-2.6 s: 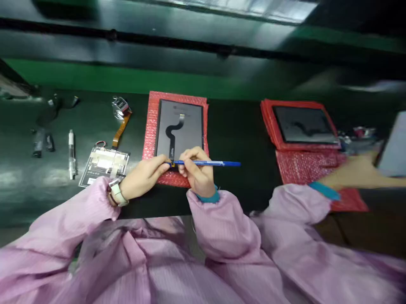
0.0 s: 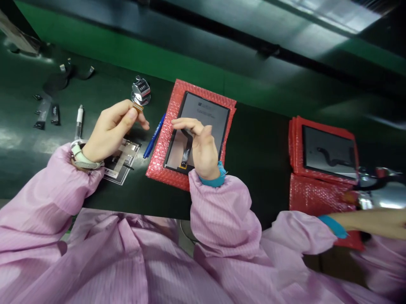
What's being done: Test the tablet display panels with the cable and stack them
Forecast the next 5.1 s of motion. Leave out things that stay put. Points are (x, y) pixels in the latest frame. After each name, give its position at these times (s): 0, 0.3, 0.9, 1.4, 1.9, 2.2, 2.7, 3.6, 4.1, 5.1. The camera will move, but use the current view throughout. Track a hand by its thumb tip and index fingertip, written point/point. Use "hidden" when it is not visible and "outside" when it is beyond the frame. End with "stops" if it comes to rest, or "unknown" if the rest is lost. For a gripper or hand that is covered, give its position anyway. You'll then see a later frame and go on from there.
orange flex test cable: (138, 108) (154, 136) (157, 149) (157, 149) (156, 148) (157, 149) (157, 149) (157, 150) (151, 146) (135, 138)
left hand: (140, 107)/(141, 120) (157, 140)/(149, 149) (160, 151)/(150, 157) (160, 149)/(151, 157) (159, 147)/(149, 156) (160, 148)/(150, 156) (159, 148)/(151, 155) (160, 149)/(150, 157) (162, 150)/(151, 155) (122, 177)/(128, 164)
right hand: (208, 126)/(173, 129) (170, 142)/(170, 151) (168, 147)/(168, 157) (166, 147)/(167, 156) (166, 147)/(166, 156) (166, 147)/(166, 155) (165, 147)/(166, 155) (162, 147)/(163, 155) (162, 148)/(161, 154) (209, 177)/(224, 166)

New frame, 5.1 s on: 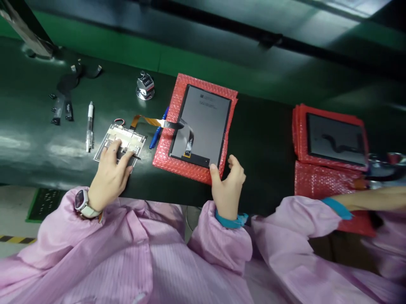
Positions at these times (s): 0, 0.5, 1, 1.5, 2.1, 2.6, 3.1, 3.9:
tablet display panel with black ribbon cable: (201, 127) (201, 127) (201, 127) (201, 127) (202, 114) (151, 104) (153, 105) (186, 122)
left hand: (131, 166)/(135, 154) (132, 163)/(137, 154) (131, 164)/(138, 154) (143, 165)/(149, 151) (170, 146)/(172, 149) (135, 93)/(159, 111) (117, 103)/(151, 109) (210, 131)/(216, 105)
right hand: (213, 165)/(227, 155) (211, 167)/(221, 157) (211, 167)/(222, 157) (211, 166)/(218, 157) (195, 160)/(202, 139) (157, 142)/(172, 126) (171, 146)/(184, 124) (202, 67)/(216, 39)

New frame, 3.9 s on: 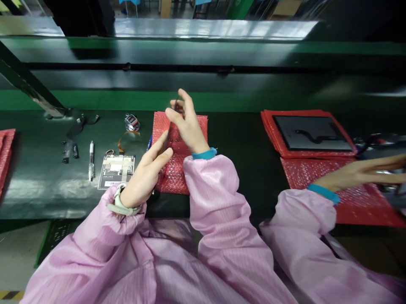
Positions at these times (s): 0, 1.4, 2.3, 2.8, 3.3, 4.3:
tablet display panel with black ribbon cable: (166, 145) (163, 142) (161, 148) (146, 147) (149, 149) (149, 156)
left hand: (172, 150)/(176, 131) (127, 187)/(130, 173) (166, 130)/(171, 120) (130, 142)/(133, 140) (121, 151)/(127, 150) (109, 147)/(129, 141)
right hand: (165, 109)/(173, 89) (171, 106)/(178, 87) (171, 104)/(176, 92) (155, 167)/(177, 141) (168, 177)/(190, 152) (128, 171)/(127, 144)

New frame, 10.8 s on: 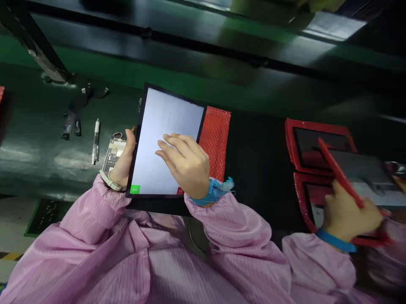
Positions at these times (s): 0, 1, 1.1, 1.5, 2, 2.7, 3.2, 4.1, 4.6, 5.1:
tablet display panel with black ribbon cable: hidden (204, 152) (204, 155) (217, 157) (217, 159) (234, 173) (195, 146) stops
orange flex test cable: hidden (142, 125) (142, 125) (142, 125) (142, 125) (142, 125) (142, 125) (153, 151) (152, 141) (152, 128)
right hand: (160, 152)/(155, 146) (244, 131)/(222, 93) (250, 130)/(212, 105) (260, 135)/(222, 111) (253, 135)/(223, 112) (268, 168)/(280, 152) (220, 135)/(224, 123) (158, 153)/(160, 158) (160, 150)/(156, 153) (159, 147)/(160, 153)

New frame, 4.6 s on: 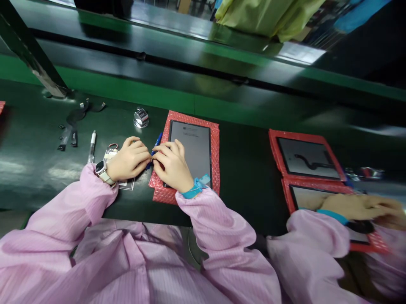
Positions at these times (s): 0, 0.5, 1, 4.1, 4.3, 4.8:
orange flex test cable: (146, 151) (146, 139) (144, 124) stops
left hand: (150, 158)/(148, 162) (148, 153)/(147, 157) (165, 178)/(169, 159) (138, 143)/(135, 134) (141, 144)/(137, 140) (145, 145)/(143, 147)
right hand: (154, 160)/(151, 163) (154, 157)/(154, 162) (217, 136)/(217, 140) unknown

